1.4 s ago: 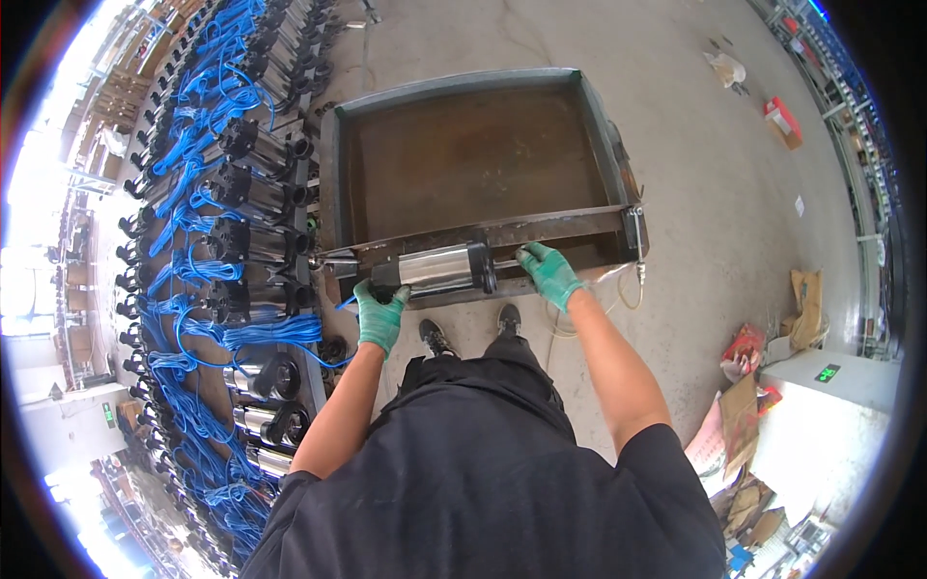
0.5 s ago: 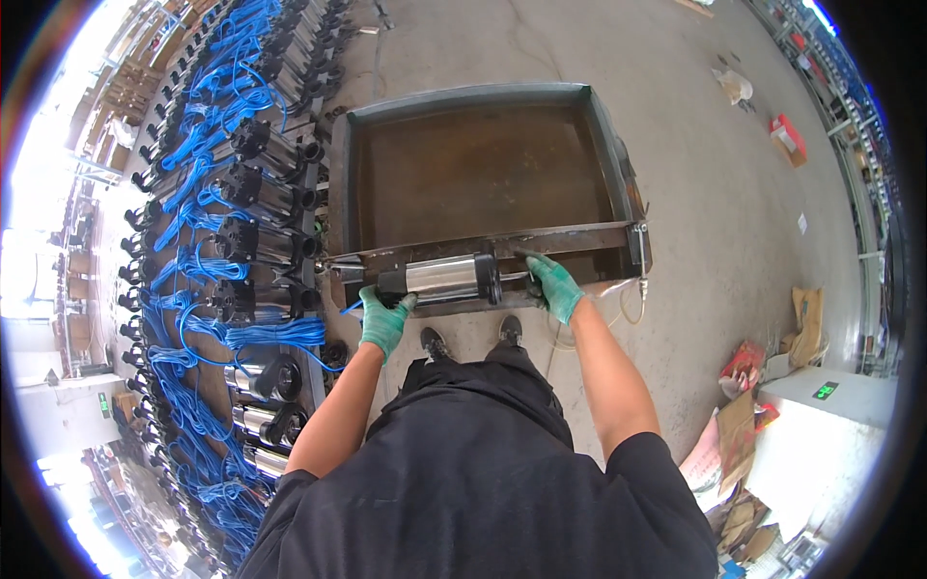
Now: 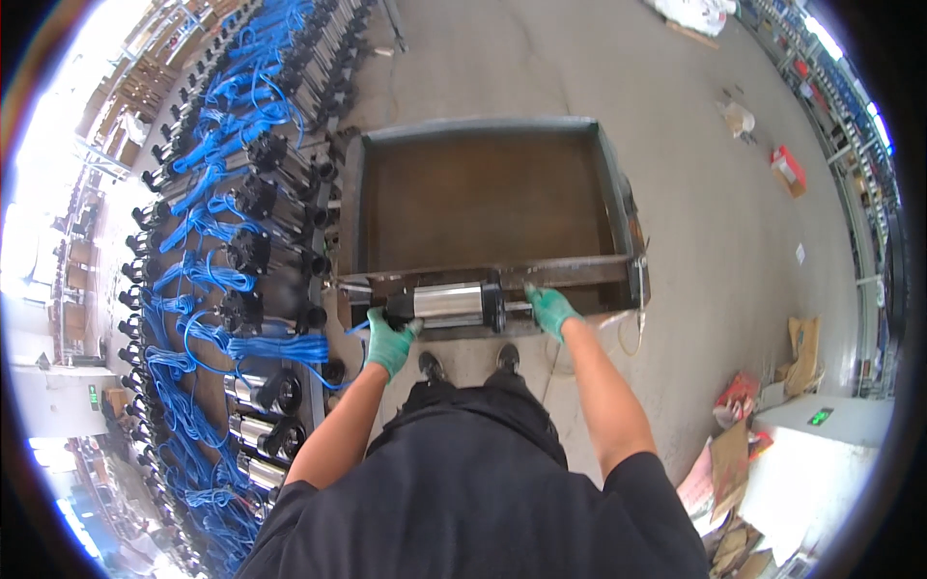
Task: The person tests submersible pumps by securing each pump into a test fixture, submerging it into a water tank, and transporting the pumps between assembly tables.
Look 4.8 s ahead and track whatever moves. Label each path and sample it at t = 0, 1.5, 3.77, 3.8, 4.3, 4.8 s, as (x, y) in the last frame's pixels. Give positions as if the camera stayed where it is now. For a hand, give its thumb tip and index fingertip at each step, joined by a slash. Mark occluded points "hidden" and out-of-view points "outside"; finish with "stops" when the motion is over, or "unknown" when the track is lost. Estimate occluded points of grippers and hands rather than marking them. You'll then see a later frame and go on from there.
metal air inflator gun with hose: (640, 287) (640, 287) (553, 319) (553, 319) (634, 300) (646, 274)
left hand: (420, 322)/(393, 307) (419, 321)/(393, 306) (412, 322)/(387, 309) (412, 322)/(387, 308) (412, 320)/(386, 303) (392, 308)/(373, 298)
right hand: (526, 287)/(529, 300) (526, 315)/(535, 290) (550, 296)/(542, 300) (550, 295)/(542, 299) (628, 284)/(631, 274) (640, 262)/(649, 255)

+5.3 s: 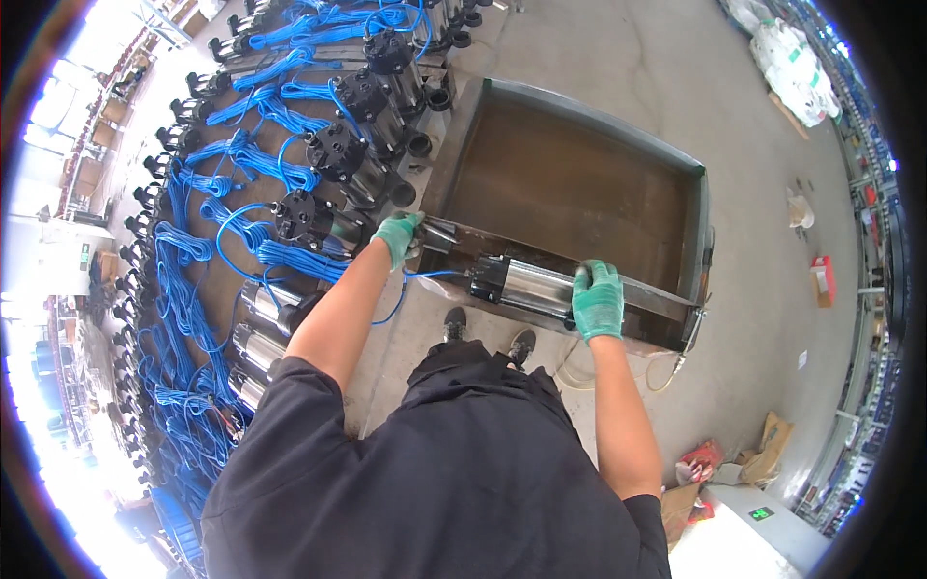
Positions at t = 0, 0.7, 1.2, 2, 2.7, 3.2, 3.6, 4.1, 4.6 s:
metal air valve stem with brass tip: (437, 233) (447, 266) stops
left hand: (423, 214)/(423, 220) (432, 255)/(436, 262) (441, 275)/(446, 255) (439, 265)/(451, 250) (432, 275)/(436, 263) (429, 266)/(433, 258) (434, 250)/(438, 262) (432, 278)/(429, 264) (425, 272)/(434, 257)

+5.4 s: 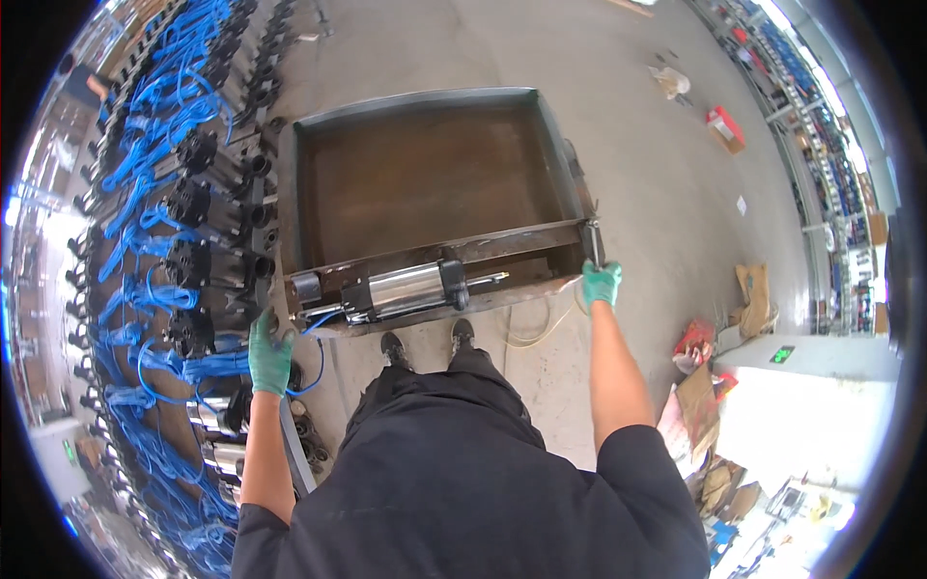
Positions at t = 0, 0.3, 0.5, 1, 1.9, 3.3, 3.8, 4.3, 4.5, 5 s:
steel submersible pump with black ends and blue cable: (406, 289) (406, 289) (406, 289) (398, 294) (408, 294) (398, 294) (398, 294) (403, 290) (431, 284) (441, 191)
metal air inflator gun with hose: (597, 253) (557, 245) (413, 308) (293, 355) (292, 340) (574, 273) (588, 247) (595, 240) stops
metal air valve stem with brass tip: (322, 310) (322, 310) (322, 310) (322, 310) (322, 310) (322, 310) (322, 310) (322, 310) (324, 304) (349, 205)
left hand: (291, 339)/(273, 312) (321, 343)/(301, 311) (373, 325)/(344, 285) (273, 331)/(281, 335) (293, 306)/(304, 318) (376, 322)/(382, 321) (327, 363)/(312, 357) (322, 348)/(297, 341) (341, 346)/(320, 319) (314, 274)/(311, 278)
right hand: (582, 256)/(593, 259) (543, 261)/(540, 262) (419, 333)/(416, 317) (414, 278)/(414, 263) (431, 265)/(431, 259) (573, 300)/(574, 294) (585, 264)/(591, 252) (447, 272)/(448, 267) (489, 252)/(485, 252) (501, 164)/(502, 162)

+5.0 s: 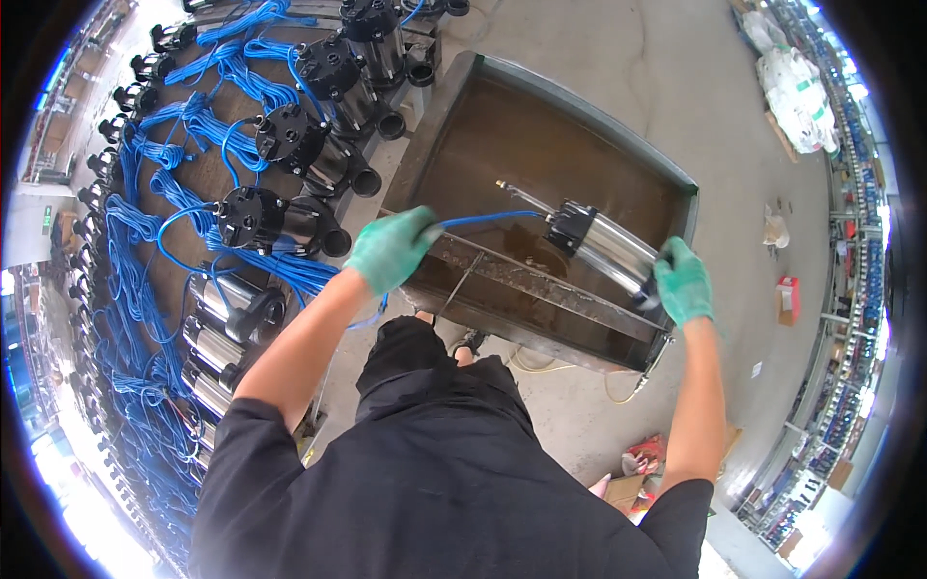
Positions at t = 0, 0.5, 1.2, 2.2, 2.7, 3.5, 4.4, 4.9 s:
steel submersible pump with black ends and blue cable: (616, 255) (554, 215) (538, 209) (538, 209) (538, 209) (538, 209) (540, 207) (531, 220)
metal air valve stem with brass tip: (587, 238) (587, 238) (587, 238) (587, 238) (587, 238) (587, 238) (587, 238) (568, 258)
metal air valve stem with brass tip: (527, 198) (498, 189) (473, 182) (473, 182) (473, 182) (473, 182) hidden hidden
left hand: (436, 231)/(426, 228) (478, 209)/(465, 209) (464, 210)/(451, 210) (452, 203)/(440, 204) (451, 202)/(439, 203) (448, 202)/(441, 197) (555, 209)/(549, 207) (538, 227)/(537, 220)
right hand: (665, 261)/(665, 258) (588, 220)/(594, 208) (629, 266)/(634, 256) (652, 284)/(652, 291) stops

